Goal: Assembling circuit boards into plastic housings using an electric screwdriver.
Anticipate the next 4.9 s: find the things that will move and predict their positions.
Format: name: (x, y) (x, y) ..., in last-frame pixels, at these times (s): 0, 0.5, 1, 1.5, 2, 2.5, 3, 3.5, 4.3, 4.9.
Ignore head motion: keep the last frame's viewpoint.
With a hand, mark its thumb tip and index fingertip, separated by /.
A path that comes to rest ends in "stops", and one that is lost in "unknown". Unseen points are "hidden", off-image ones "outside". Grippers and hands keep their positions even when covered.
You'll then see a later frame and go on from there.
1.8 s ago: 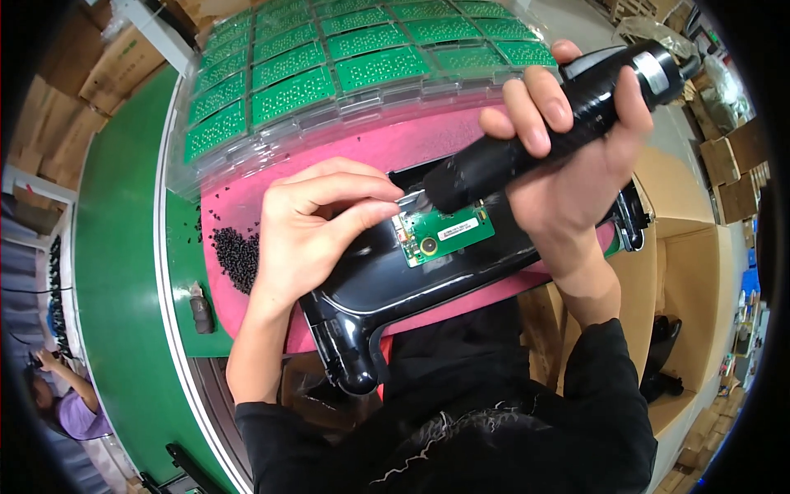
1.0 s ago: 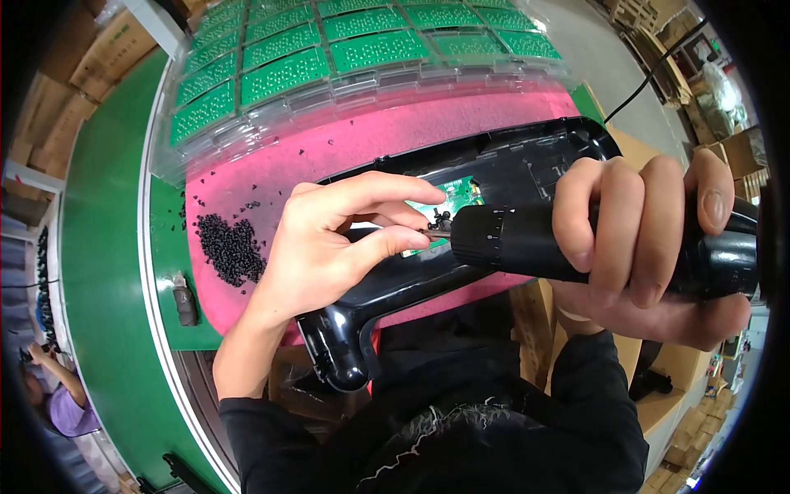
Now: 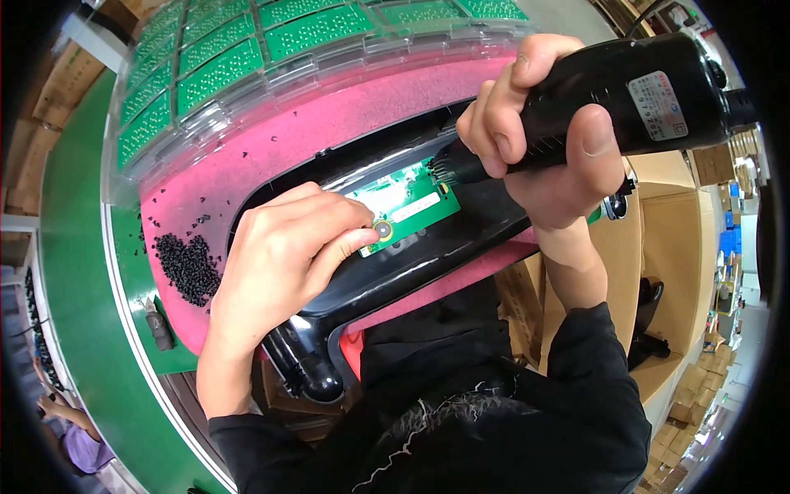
black electric screwdriver: (586, 109) (534, 74) (526, 207) (513, 223) (495, 136) (417, 108) (414, 106) (514, 143) (499, 127) (426, 182)
left hand: (364, 234)/(358, 225) (360, 241)/(361, 228) (364, 235)/(370, 226) (361, 236)/(368, 229) (336, 205)/(329, 207) (329, 195)/(317, 189) (345, 216)/(336, 200) (357, 215)/(351, 205) (322, 170)/(320, 173) (344, 187)/(333, 190)
right hand: (630, 131)/(518, 58) (512, 69)/(453, 51) (664, 264)/(526, 91) (658, 341)/(606, 170) (608, 256)/(468, 112) (353, 178)/(313, 103) (478, 114)/(340, 85) (711, 189)/(582, 59) (646, 140)/(443, 98) (446, 317)/(346, 189)

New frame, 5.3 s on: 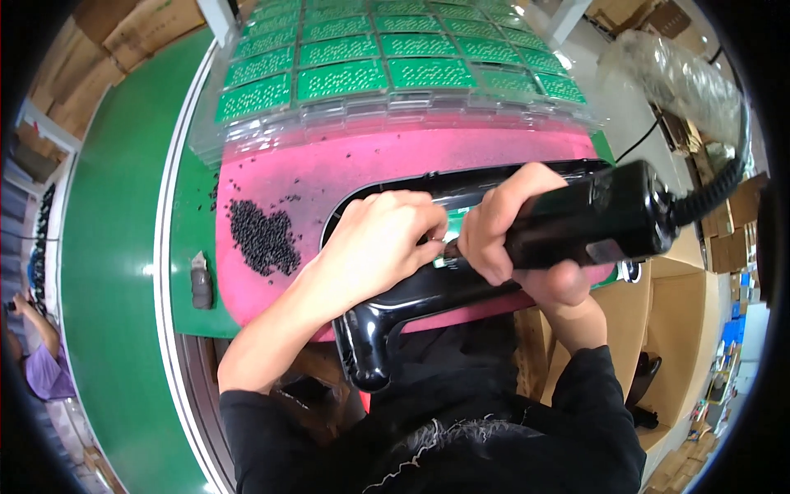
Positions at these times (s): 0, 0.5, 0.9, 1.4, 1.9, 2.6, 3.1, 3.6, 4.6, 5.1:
black electric screwdriver: (568, 225) (625, 251) (642, 214) (625, 206) (617, 222) (620, 247) (641, 217) (628, 200) (572, 153) (574, 150)
black plastic housing with green circuit board: (475, 262) (475, 262) (475, 262) (475, 262) (475, 262) (475, 262) (475, 262) (475, 262) (488, 250) (507, 171)
left hand: (439, 244)/(430, 233) (458, 270)/(454, 255) (449, 257)/(430, 180) (401, 197)/(403, 185) (441, 250)/(447, 219) (450, 286)/(437, 263) (440, 260)/(439, 233) (437, 263)/(441, 240) (399, 215)/(386, 197) (261, 262)/(248, 237)
right hand: (564, 292)/(498, 208) (703, 312)/(639, 226) (685, 240)/(614, 175) (631, 223)/(585, 172) (662, 242)/(598, 195) (691, 284)/(640, 216) (662, 238)/(598, 181) (629, 217)/(573, 174) (602, 121)/(589, 129) (699, 272)/(711, 264)

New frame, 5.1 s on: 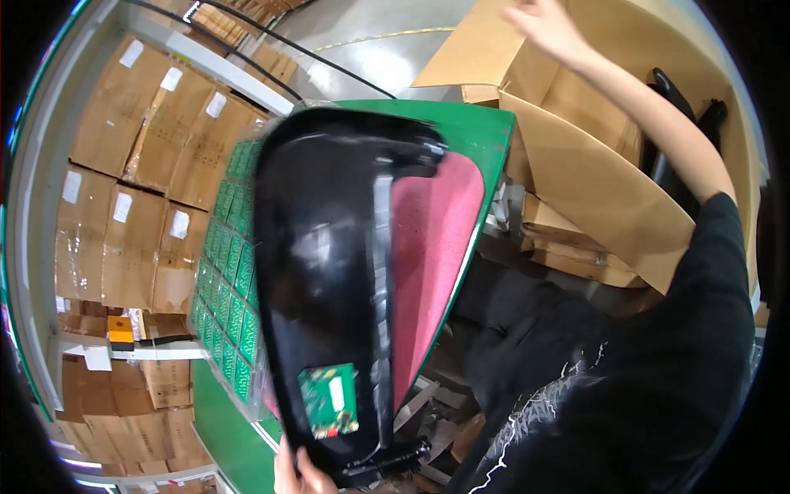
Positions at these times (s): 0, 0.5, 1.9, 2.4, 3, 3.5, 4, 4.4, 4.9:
black plastic housing with green circuit board: (327, 278) (254, 490) outside stops
black plastic housing: hidden hidden (525, 38) (415, 282) (404, 286) (402, 292) stops
green circuit board: hidden hidden (251, 225) (251, 225) (276, 205) (254, 303) (355, 337) (374, 338) (363, 315)
left hand: (293, 443)/(281, 439) outside (496, 254)/(380, 255) (343, 396)/(307, 372) (328, 322)/(319, 329) (333, 343)/(268, 324) (372, 372)/(329, 338) (382, 377)/(346, 340) (377, 356)/(341, 330)
right hand: (531, 19)/outside (640, 144)/(647, 136) unknown

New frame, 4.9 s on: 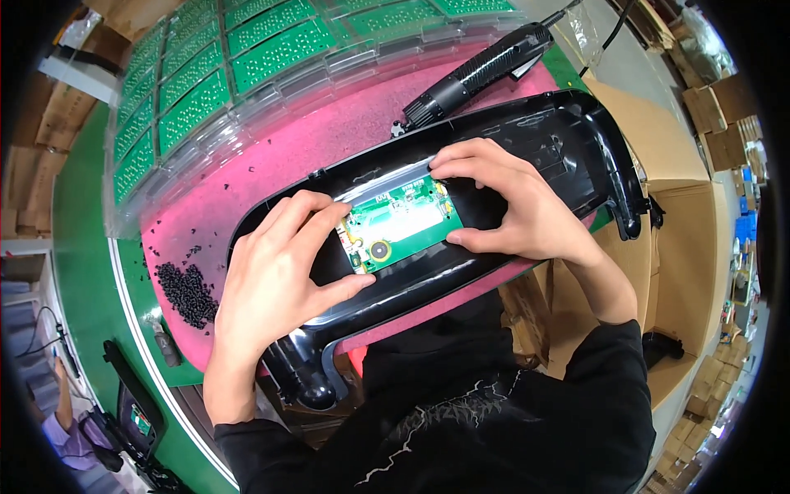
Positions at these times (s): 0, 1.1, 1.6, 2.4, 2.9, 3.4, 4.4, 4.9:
black electric screwdriver: (476, 77) (476, 77) (488, 65) (535, 145) (530, 297) (534, 329) (567, 114) (561, 124)
left hand: (359, 276)/(341, 210) (347, 238)/(316, 190) (236, 179)/(230, 172) (338, 246)/(326, 232) (343, 252)/(336, 236) (354, 301)/(356, 279) (357, 266)/(343, 252) (352, 255)/(341, 247)
right hand: (458, 233)/(441, 175) (482, 200)/(467, 121) (525, 38)/(523, 13) unknown

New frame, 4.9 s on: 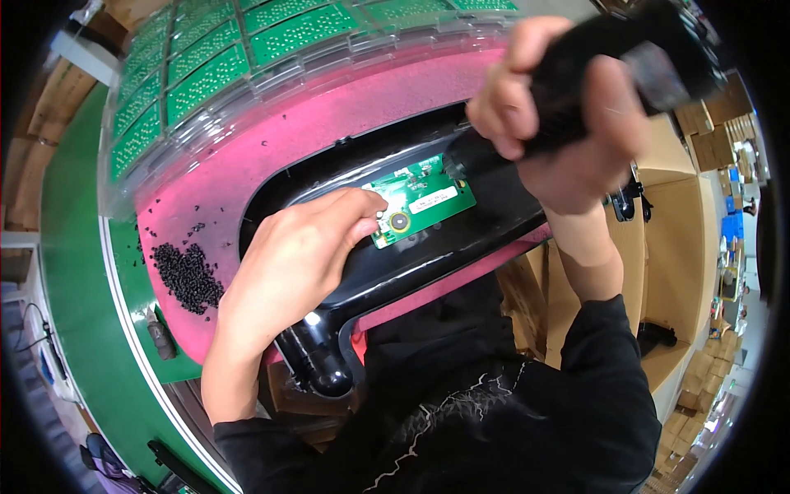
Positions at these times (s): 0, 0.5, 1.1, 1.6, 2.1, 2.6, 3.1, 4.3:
black electric screwdriver: (580, 93) (578, 196) (546, 131) (511, 80) (521, 136) (566, 196) (557, 206) (582, 227)
left hand: (370, 229)/(359, 220) (391, 249)/(383, 220) (321, 178)/(317, 170) (340, 178)/(327, 186) (360, 218)/(352, 207) (378, 232)/(370, 218) (384, 236)/(376, 223) (382, 234)/(376, 216)
right hand: (648, 76)/(520, 53) (743, 242)/(678, 136) (730, 206)/(501, 56) (479, 107)/(376, 82) (720, 172)/(436, 59) (728, 268)/(606, 118) (711, 376)/(537, 190) (724, 345)/(652, 189)

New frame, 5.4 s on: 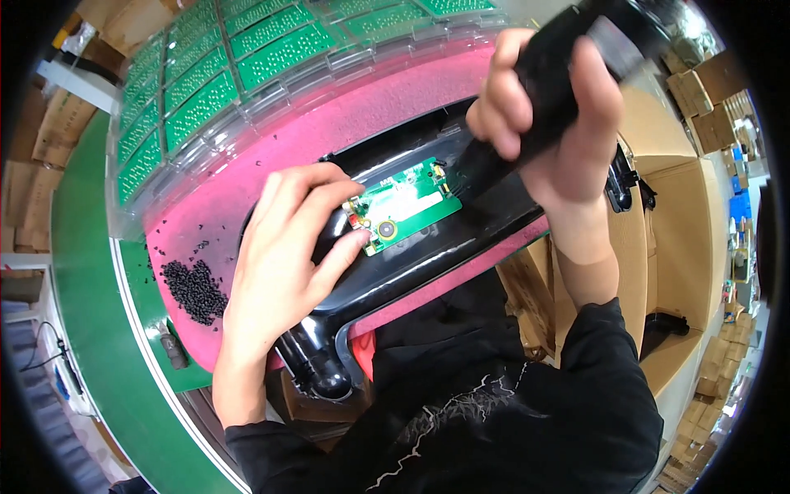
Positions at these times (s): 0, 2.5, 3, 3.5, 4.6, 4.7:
black electric screwdriver: (555, 86) (472, 54) stops
black plastic housing: hidden hidden hidden hidden (649, 156) (586, 173)
left hand: (352, 240)/(348, 189) (94, 395)/(76, 409) unknown
right hand: (578, 34)/(490, 48) (616, 155)/(620, 145) (655, 307)/(664, 304) unknown

